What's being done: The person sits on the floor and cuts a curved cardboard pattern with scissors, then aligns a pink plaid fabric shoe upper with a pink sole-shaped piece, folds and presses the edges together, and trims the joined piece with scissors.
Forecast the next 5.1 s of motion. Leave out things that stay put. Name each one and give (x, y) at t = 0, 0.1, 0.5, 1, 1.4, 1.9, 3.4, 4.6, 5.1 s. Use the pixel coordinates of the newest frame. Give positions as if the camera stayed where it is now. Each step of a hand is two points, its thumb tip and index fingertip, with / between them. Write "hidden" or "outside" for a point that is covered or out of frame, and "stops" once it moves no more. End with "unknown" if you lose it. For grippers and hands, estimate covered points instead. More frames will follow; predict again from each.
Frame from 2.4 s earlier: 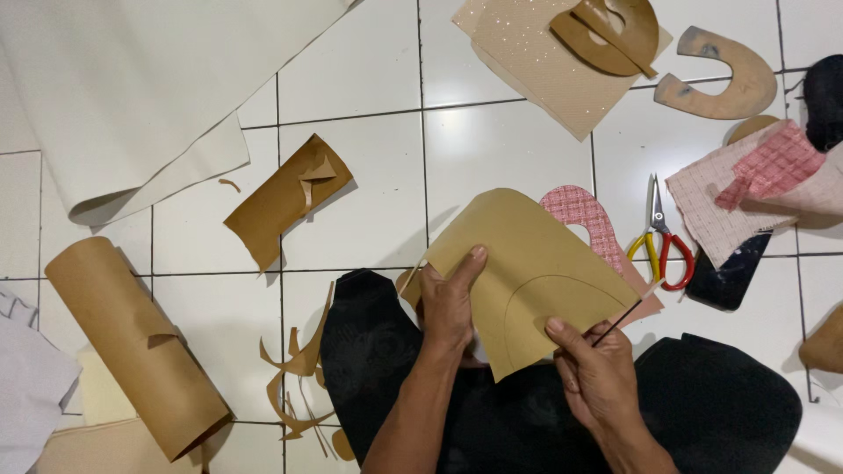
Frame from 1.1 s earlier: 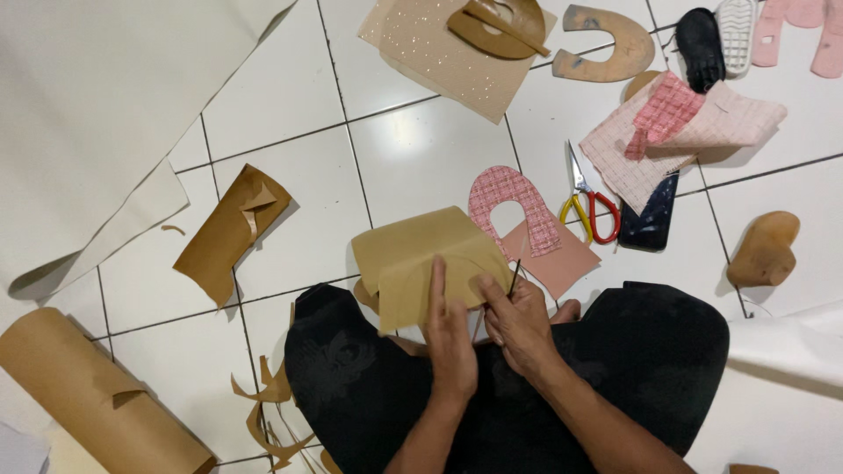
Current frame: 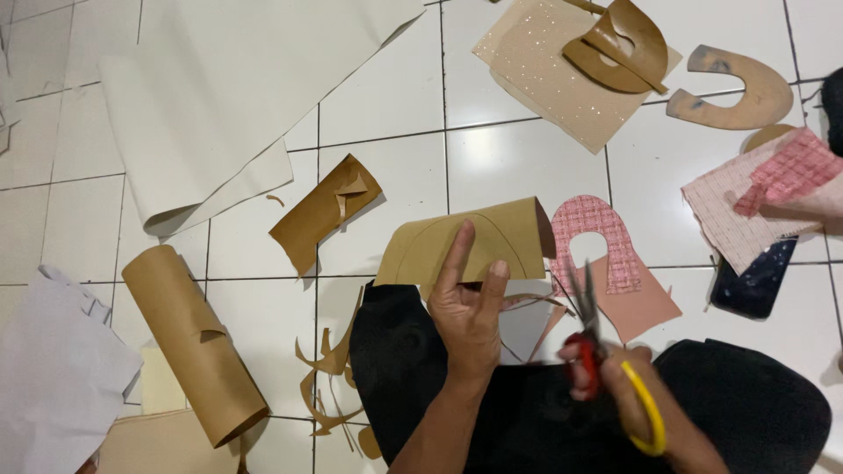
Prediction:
tan pattern sheet: (474, 242) (479, 253) (495, 313) (499, 331) (500, 333) (502, 329) (507, 347) (519, 361) (522, 366)
scissors with red and yellow handles: (599, 353) (574, 381) (577, 409) (581, 423) (583, 423) (587, 423) (573, 432) (575, 440) (577, 444)
left hand: (503, 268)/(470, 226) (512, 285)/(475, 240) (534, 351)/(498, 296) (538, 366)/(502, 311) (540, 367)/(483, 306) (543, 367)/(484, 301) (516, 388)/(477, 318) (522, 406)/(460, 323) (521, 415)/(472, 318)
right hand: (597, 345)/(556, 350) (576, 395)/(539, 372) (566, 427)/(556, 418) (567, 449)/(550, 402) (569, 444)/(551, 409) (572, 443)/(559, 409) (558, 467)/(569, 455) (566, 461)/(547, 430) (563, 473)/(558, 452)

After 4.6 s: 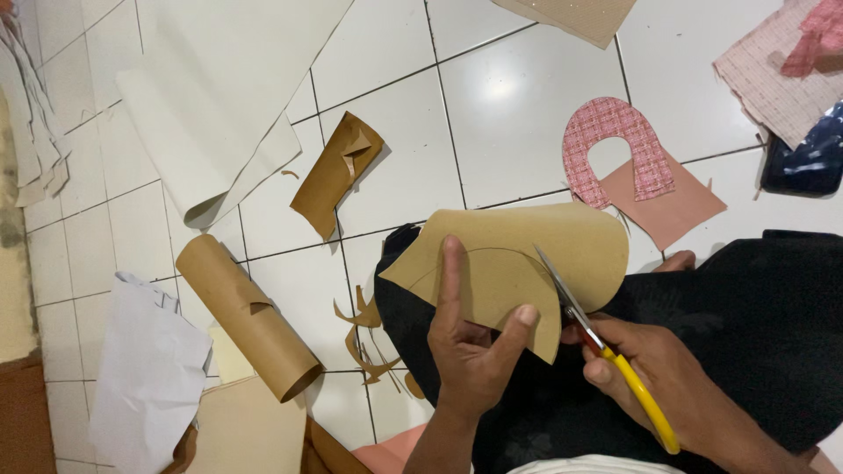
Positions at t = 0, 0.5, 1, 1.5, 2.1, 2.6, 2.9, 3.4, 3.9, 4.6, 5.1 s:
tan pattern sheet: (516, 266) (520, 270) (525, 276) (535, 289) (543, 298) (545, 319) (547, 311) (549, 305) (539, 305) (546, 312) (547, 317)
scissors with red and yellow handles: (599, 345) (608, 352) (614, 360) (607, 362) (619, 370) (634, 407) (610, 384) (597, 384) (595, 386) (600, 388) (613, 397)
left hand: (523, 309)/(453, 239) (522, 316)/(465, 233) (509, 303)/(464, 233) (516, 321)/(475, 244) (512, 334)/(494, 255) (521, 350)/(505, 267) (511, 338)/(490, 270) (508, 347)/(477, 267) (508, 351)/(477, 271) (505, 361)/(479, 271) (496, 370)/(482, 284)
right hand: (583, 360)/(569, 340) (591, 379)/(587, 361) (596, 390)/(600, 379) (590, 387)/(592, 365) (617, 408)/(630, 395) (655, 402)/(640, 425) (614, 412)/(594, 366) (584, 413)/(586, 388) (576, 416)/(588, 397) (591, 427)/(574, 380) (601, 437)/(614, 409)

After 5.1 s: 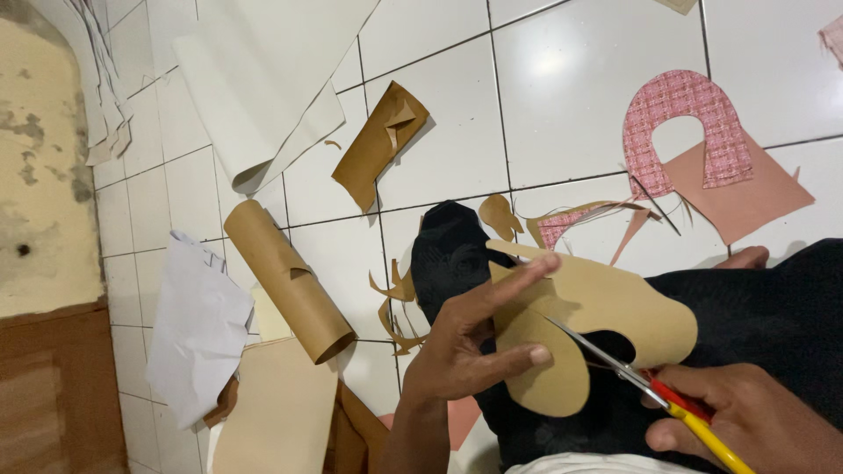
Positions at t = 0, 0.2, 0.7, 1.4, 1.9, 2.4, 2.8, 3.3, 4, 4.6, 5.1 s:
tan pattern sheet: (595, 305) (597, 299) (599, 299) (589, 297) (569, 279) (395, 168) (409, 145) stops
pink semicircular piece with tan backing: hidden hidden hidden hidden (537, 381) (351, 189) (478, 213) (535, 236) (651, 282) (684, 107) (566, 128)
scissors with red and yellow handles: (656, 395) (658, 388) (655, 383) (658, 386) (627, 389) (825, 125) (826, 112) stops
pink plaid U-shaped fabric upper: (682, 117) (682, 117) (682, 117) (682, 117) (682, 117) (682, 117) (679, 98) (622, 191) (634, 286) (569, 109) (562, 83)
left hand: (539, 355)/(533, 265) (533, 331)/(524, 267) (539, 354)/(540, 286) (548, 373)/(559, 295) (529, 365)/(543, 289) (321, 184)/(266, 160) (461, 216)/(452, 191) (607, 269)/(605, 262) (572, 291)/(584, 272) (539, 91)/(528, 57) (540, 121)/(555, 123)
right hand: (642, 434)/(657, 407) (648, 428)/(667, 416) (642, 422)/(638, 380) (646, 426)/(634, 377) (612, 432)/(653, 404) (777, 119)/(842, 127) (685, 88)/(750, 50) (644, 214)/(634, 209) (702, 301)/(701, 278) (725, 120)/(731, 99) (601, 111)/(590, 100)

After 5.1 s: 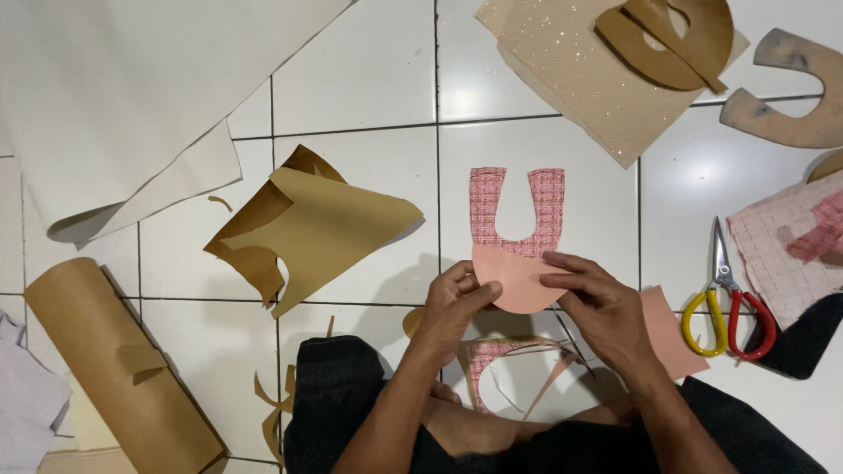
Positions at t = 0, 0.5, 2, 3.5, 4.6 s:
pink semicircular piece with tan backing: (518, 280) (517, 272) (514, 256) (515, 256) (511, 263)
left hand: (491, 266)/(503, 264) (499, 263)/(495, 271) (491, 248)/(487, 261) (487, 253)/(475, 264) (484, 309)/(502, 255)
right hand: (557, 277)/(546, 258) (529, 247)/(536, 265) (538, 236)/(548, 250) (534, 226)/(553, 224) (508, 218)/(568, 220)

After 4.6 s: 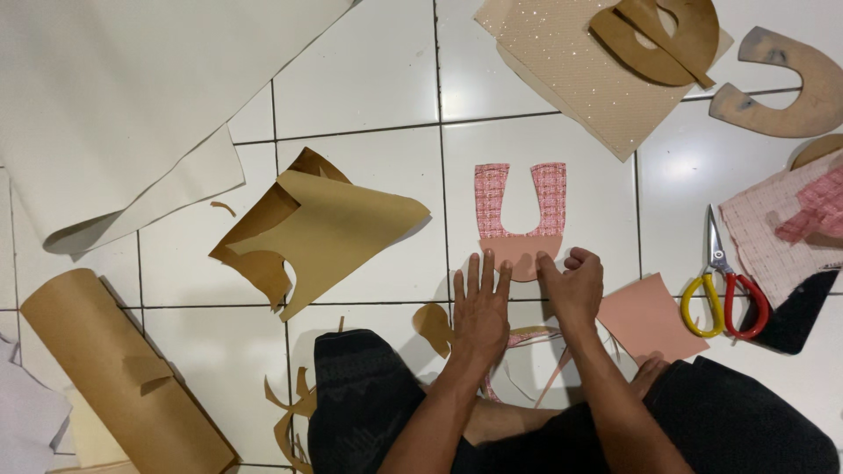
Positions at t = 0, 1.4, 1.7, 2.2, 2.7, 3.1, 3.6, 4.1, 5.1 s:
pink semicircular piece with tan backing: (522, 255) outside outside outside outside outside outside outside outside
pink plaid U-shaped fabric upper: (520, 219) (626, 425) outside outside outside outside outside outside outside
left hand: (495, 302)/(510, 249) outside outside outside outside outside outside outside outside
right hand: (523, 211)/(578, 211) outside/(643, 447) outside outside outside outside outside outside outside

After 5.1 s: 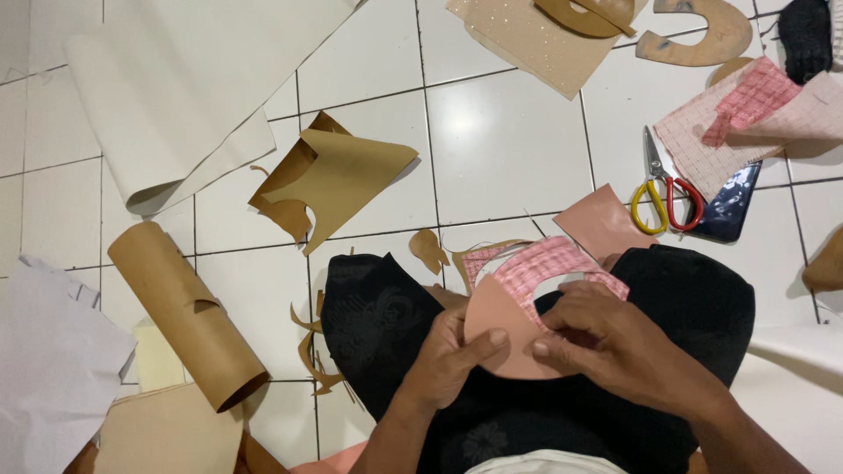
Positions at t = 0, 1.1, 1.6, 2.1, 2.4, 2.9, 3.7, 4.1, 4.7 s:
pink semicircular piece with tan backing: (507, 336) (562, 333) (614, 378) (665, 353) (664, 353) (661, 355) (665, 374) (666, 377) (661, 369)
pink plaid U-shaped fabric upper: (551, 274) (651, 287) (663, 309) (691, 306) (690, 304) (686, 304) (685, 319) stops
left hand: (501, 333)/(511, 312) (536, 342)/(537, 331) (590, 354)/(600, 340) (630, 330)/(617, 317) (631, 318)/(619, 312) (631, 313)/(618, 311) (651, 347)/(657, 346) (647, 344)/(656, 347) (638, 345)/(645, 344)
right hand: (539, 347)/(553, 340) (585, 346)/(585, 335) (642, 382)/(663, 389) (713, 373)/(735, 369) (713, 374)/(719, 377) (707, 366)/(710, 375) (715, 384)/(699, 383) (713, 385)/(702, 382) (707, 378)/(728, 368)

